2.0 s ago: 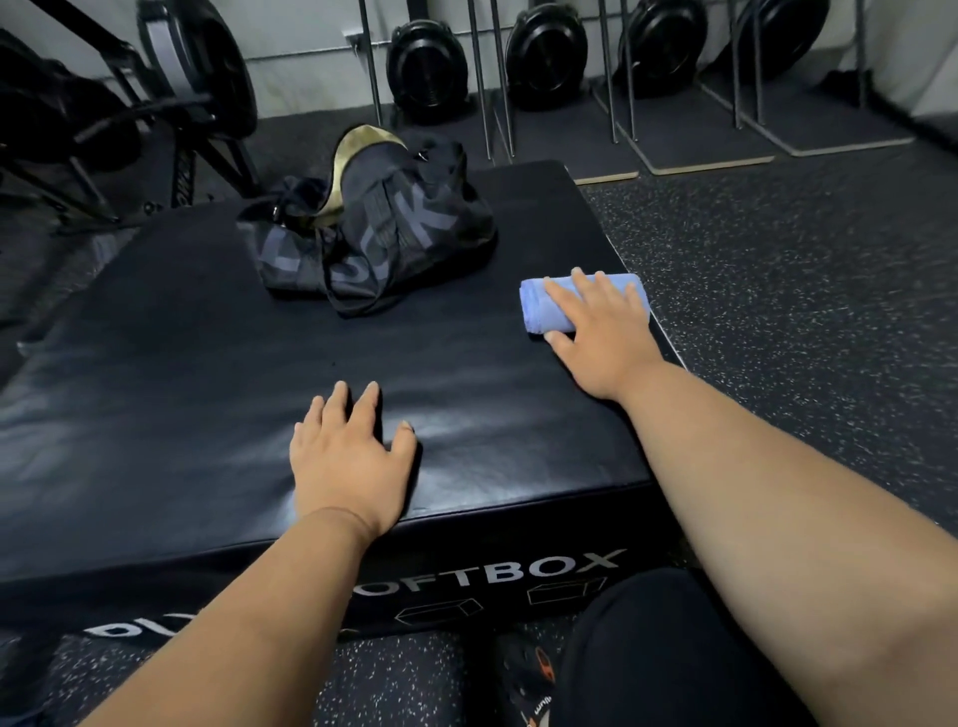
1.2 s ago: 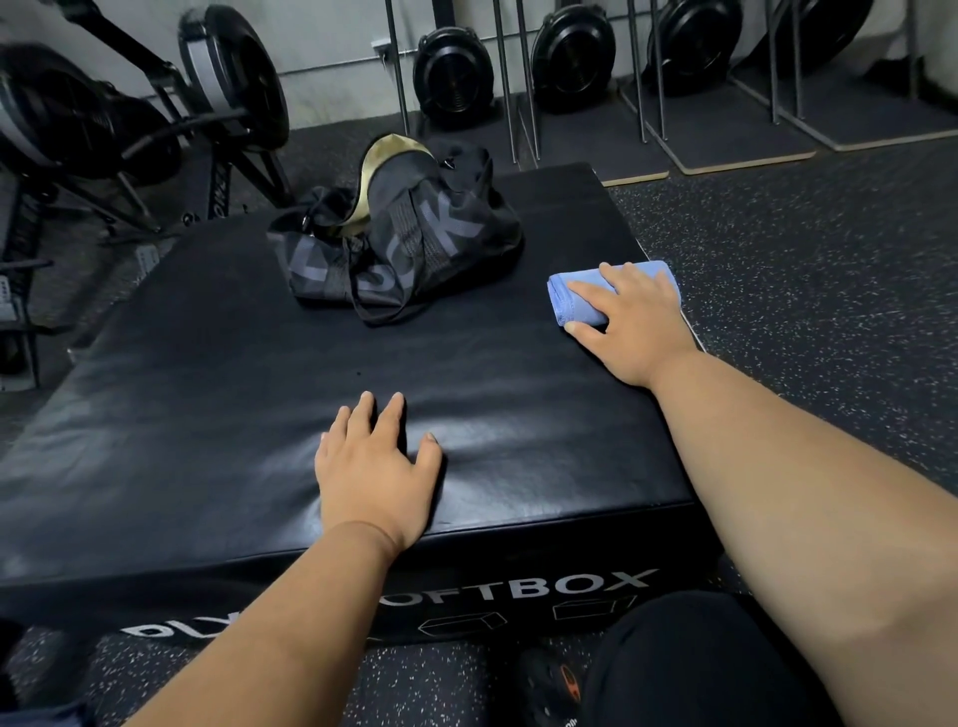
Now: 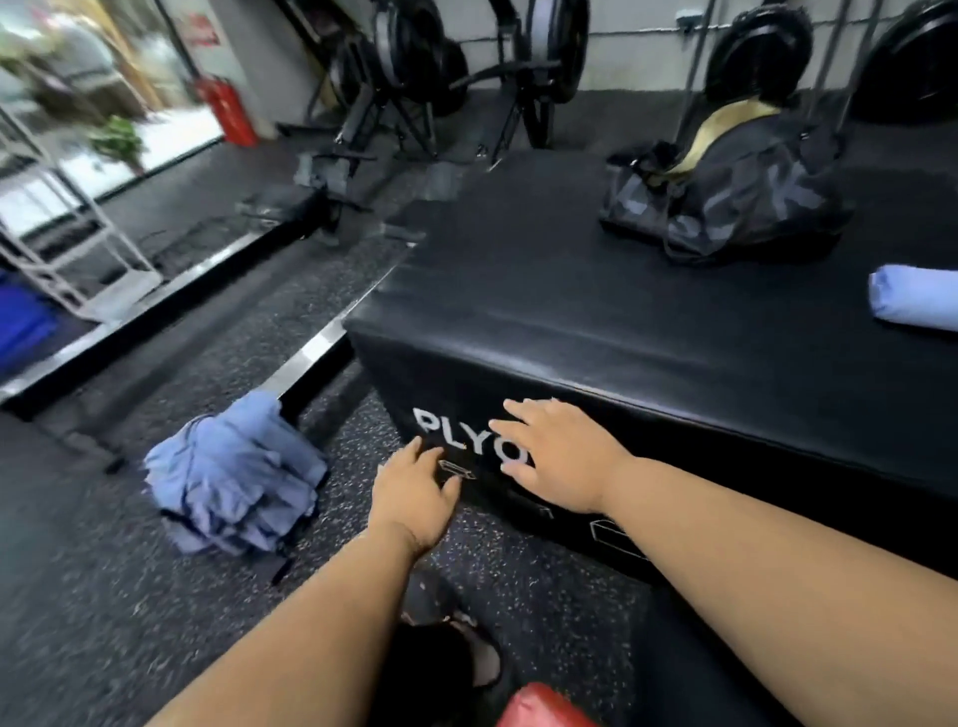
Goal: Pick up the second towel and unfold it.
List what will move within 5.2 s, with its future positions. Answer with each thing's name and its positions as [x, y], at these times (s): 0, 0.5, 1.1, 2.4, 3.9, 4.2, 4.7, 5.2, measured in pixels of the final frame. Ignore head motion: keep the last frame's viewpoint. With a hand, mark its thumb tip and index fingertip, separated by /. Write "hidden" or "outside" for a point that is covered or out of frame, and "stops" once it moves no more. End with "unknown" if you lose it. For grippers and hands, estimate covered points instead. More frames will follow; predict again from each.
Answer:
blue towel with Yoga Fitness logo: [232, 468] [232, 468] [232, 468] [228, 461] [377, 446] [396, 457] [439, 472] [485, 489]
left hand: [456, 474]/[436, 449] [290, 520]/[276, 521] [263, 494]/[260, 493] [200, 458]/[185, 435] [161, 412]/[236, 325] [218, 401]/[262, 329] [405, 516]/[423, 498] [408, 484]/[402, 456]
right hand: [501, 461]/[493, 416] [383, 500]/[378, 471] [363, 486]/[359, 475] [320, 476]/[315, 462] [341, 382]/[324, 390] [392, 360]/[366, 354] [430, 355]/[377, 358] [462, 327]/[426, 337]

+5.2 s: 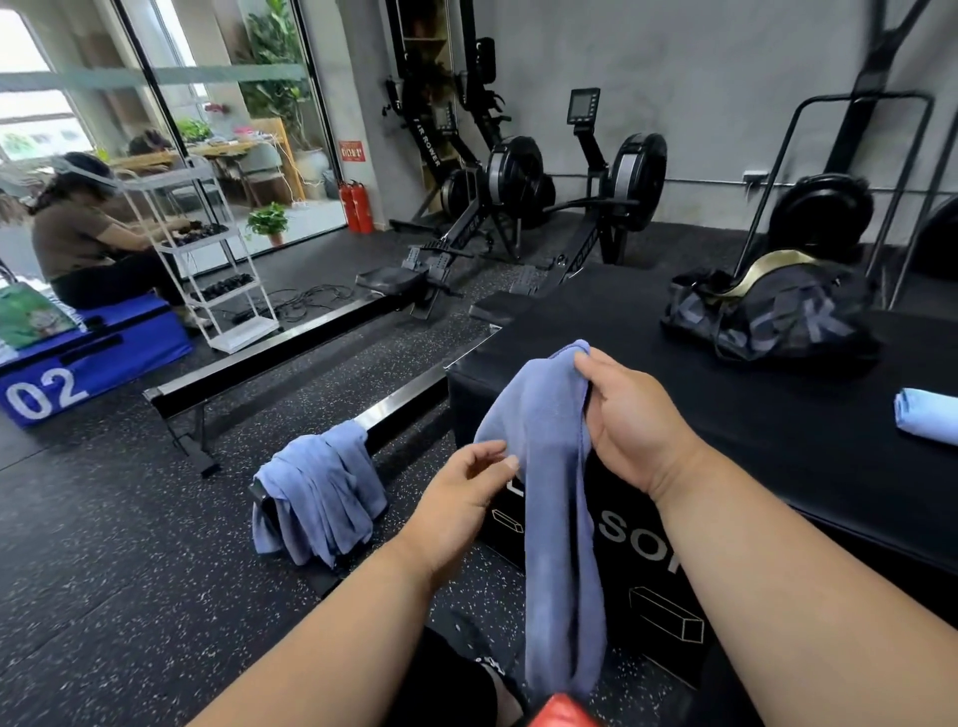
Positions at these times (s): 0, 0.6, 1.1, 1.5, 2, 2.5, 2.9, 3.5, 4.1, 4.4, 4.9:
blue towel with Yoga Fitness logo: [555, 495] [518, 463] [493, 467] [502, 464] [523, 440] [544, 415] [552, 419] [561, 455] [591, 517] [529, 461] [521, 453]
left hand: [517, 459]/[510, 446] [478, 386]/[495, 385] [458, 346]/[481, 338] [491, 377]/[451, 339] [474, 354]/[493, 364] [496, 271]/[511, 279] [502, 267]/[516, 271] [472, 325]/[482, 330] [519, 443]/[490, 422] [472, 336]/[457, 314] [450, 340]/[418, 310]
right hand: [571, 360]/[546, 365] [566, 373]/[543, 362] [534, 447]/[526, 437] [593, 392]/[580, 404] [612, 367]/[609, 354] [585, 422]/[577, 432] [583, 429]/[599, 409] [657, 378]/[664, 329] [648, 373]/[651, 335] [617, 426]/[630, 367] [628, 401]/[638, 348]

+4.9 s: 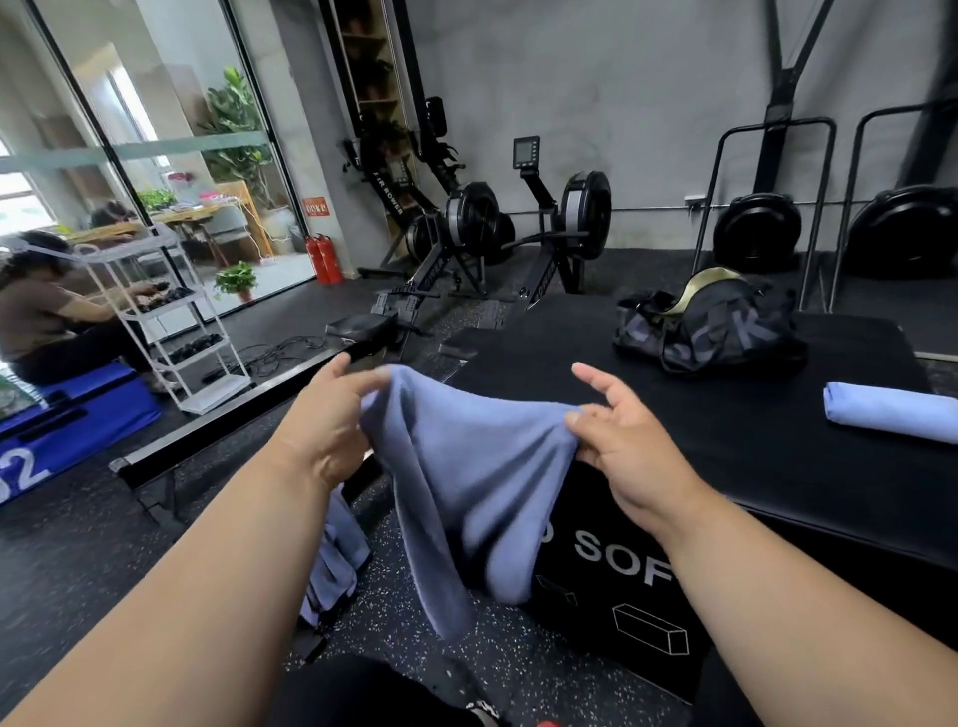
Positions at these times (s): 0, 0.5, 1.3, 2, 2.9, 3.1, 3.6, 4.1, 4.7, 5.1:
blue towel with Yoga Fitness logo: [472, 480] [514, 498] [481, 520] [508, 528] [539, 492] [542, 455] [544, 486] [569, 470] [555, 503] [532, 503]
left hand: [397, 381]/[368, 356] [403, 425]/[384, 393] [379, 447]/[392, 433] [394, 468]/[390, 482] [430, 425]/[430, 446] [466, 380]/[468, 394] [531, 390]/[565, 391] [496, 473]/[495, 483] [482, 491]/[487, 491] [431, 445]/[433, 424]
right hand: [564, 421]/[567, 372] [598, 386]/[599, 353] [587, 423]/[576, 390] [614, 439]/[599, 410] [643, 414]/[653, 416] [630, 367]/[633, 342] [563, 389]/[551, 395] [578, 376]/[570, 386] [587, 379]/[579, 387] [621, 371]/[603, 394]

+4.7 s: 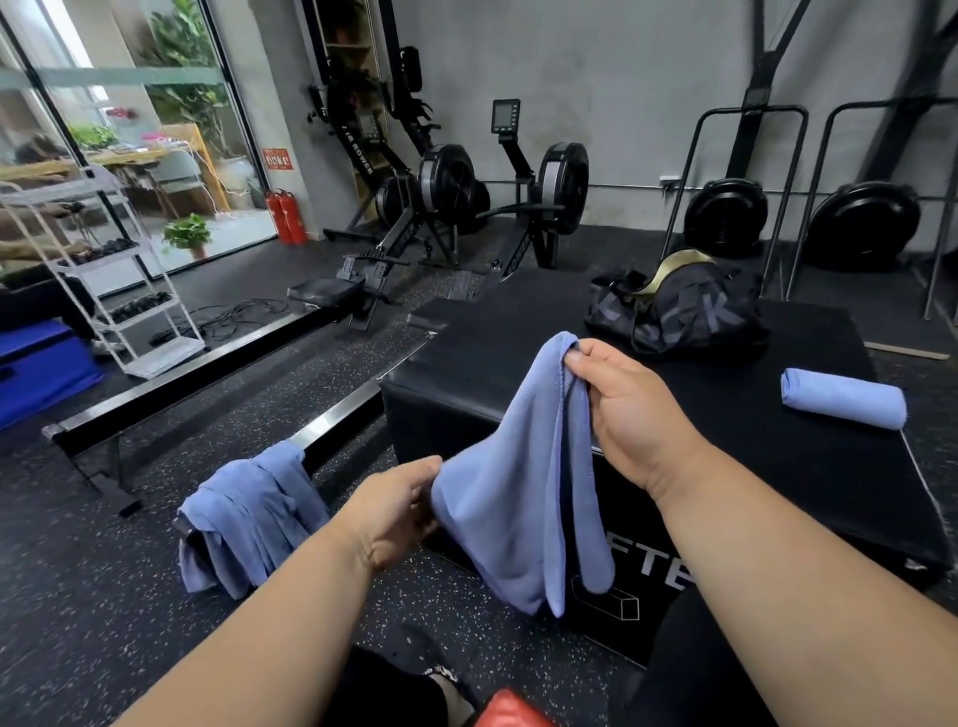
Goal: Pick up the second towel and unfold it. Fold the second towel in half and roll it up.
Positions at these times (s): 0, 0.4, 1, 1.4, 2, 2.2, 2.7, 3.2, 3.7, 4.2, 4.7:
blue towel with Yoga Fitness logo: [524, 483] [501, 483] [502, 473] [548, 450] [574, 378] [573, 400] [569, 401] [563, 401] [553, 400] [554, 402] [564, 403]
left hand: [449, 469]/[455, 468] [397, 421]/[400, 399] [398, 395]/[390, 363] [443, 382]/[451, 381] [512, 290]/[497, 289] [500, 376]/[496, 378] [505, 425]/[490, 423] [499, 428]/[494, 437] [474, 413]/[467, 424] [491, 427]/[483, 431] [494, 425]/[488, 441]
right hand: [563, 358]/[555, 367] [598, 351]/[578, 374] [612, 399]/[608, 401] [661, 390]/[663, 395] [643, 300]/[664, 280] [636, 419]/[635, 407] [633, 448]/[649, 457] [622, 440]/[629, 435] [615, 445]/[628, 421] [616, 450]/[634, 454] [642, 442]/[650, 448]

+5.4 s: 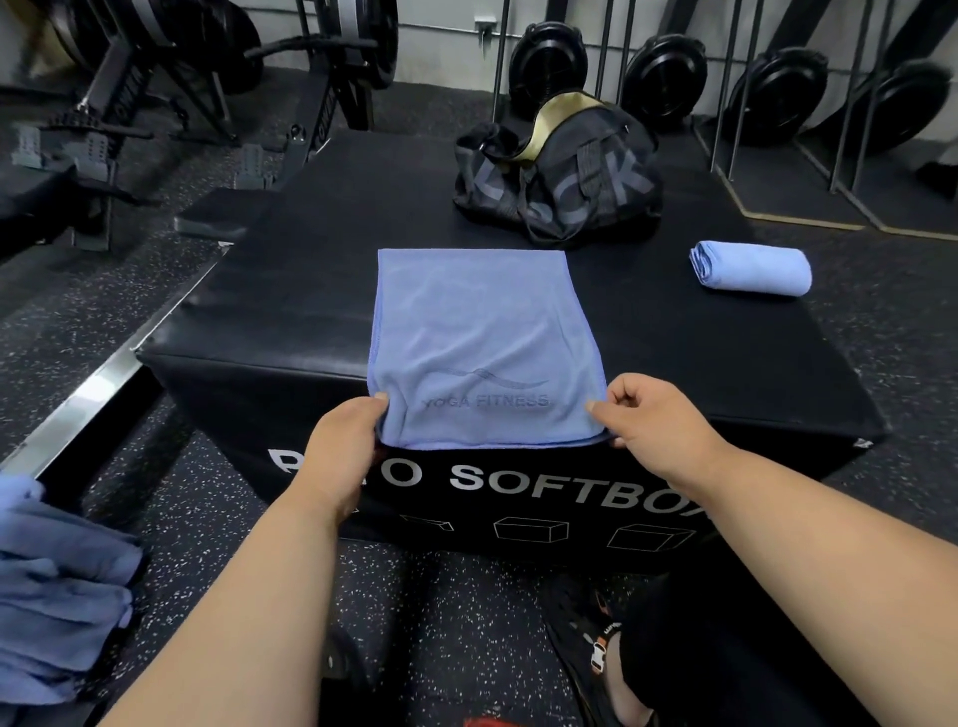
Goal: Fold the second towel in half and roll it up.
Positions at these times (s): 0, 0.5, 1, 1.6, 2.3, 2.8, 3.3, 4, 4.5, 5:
blue towel with Yoga Fitness logo: [484, 348] [488, 356] [498, 367] [520, 405] [505, 413] [499, 406] [495, 401] [503, 404] [447, 470] [357, 652]
left hand: [388, 395]/[378, 421] [381, 420]/[389, 439] [378, 434]/[349, 401] [499, 453]/[463, 419] [478, 509]/[447, 466] [473, 505]/[446, 457] [454, 487]/[415, 433] [490, 522]/[434, 454] [367, 518]/[353, 468] [322, 507]/[326, 406]
right hand: [588, 404]/[608, 419] [604, 413]/[613, 422] [614, 406]/[627, 404] [516, 447]/[520, 433] [477, 470]/[477, 454] [468, 471]/[462, 443] [469, 469]/[466, 439] [510, 434]/[447, 442] [536, 471]/[509, 423] [497, 549]/[472, 492]

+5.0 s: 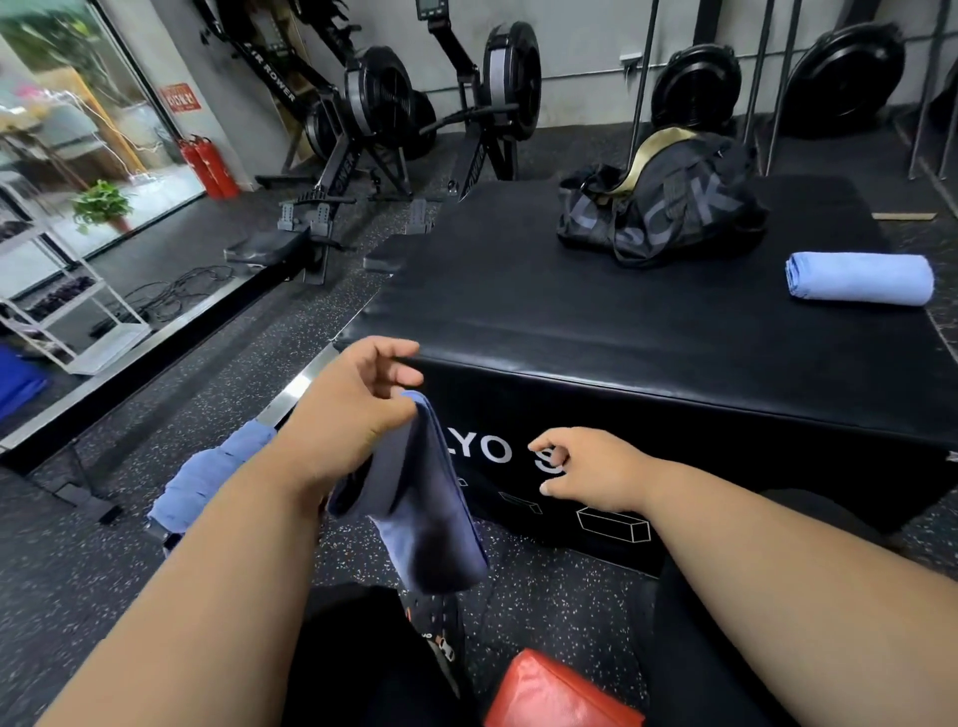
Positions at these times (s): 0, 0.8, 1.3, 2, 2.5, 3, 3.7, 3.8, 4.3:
blue towel with Yoga Fitness logo: [419, 492] [457, 445] [459, 428] [592, 370] [582, 344] stops
left hand: [408, 406]/[416, 355] [423, 362]/[427, 300] [400, 344]/[402, 282] [449, 353]/[467, 307] [486, 320]/[483, 305] [489, 349]/[463, 352] [480, 348]/[473, 344] [486, 334]/[471, 324] [491, 318]/[493, 326]
right hand: [540, 490]/[528, 449] [520, 455]/[504, 459] [564, 460]/[568, 462] [727, 335]/[715, 332] [668, 289]/[682, 279] [683, 318]/[691, 290] [689, 319]/[691, 297] [689, 314]/[691, 291] [691, 305]/[675, 288]

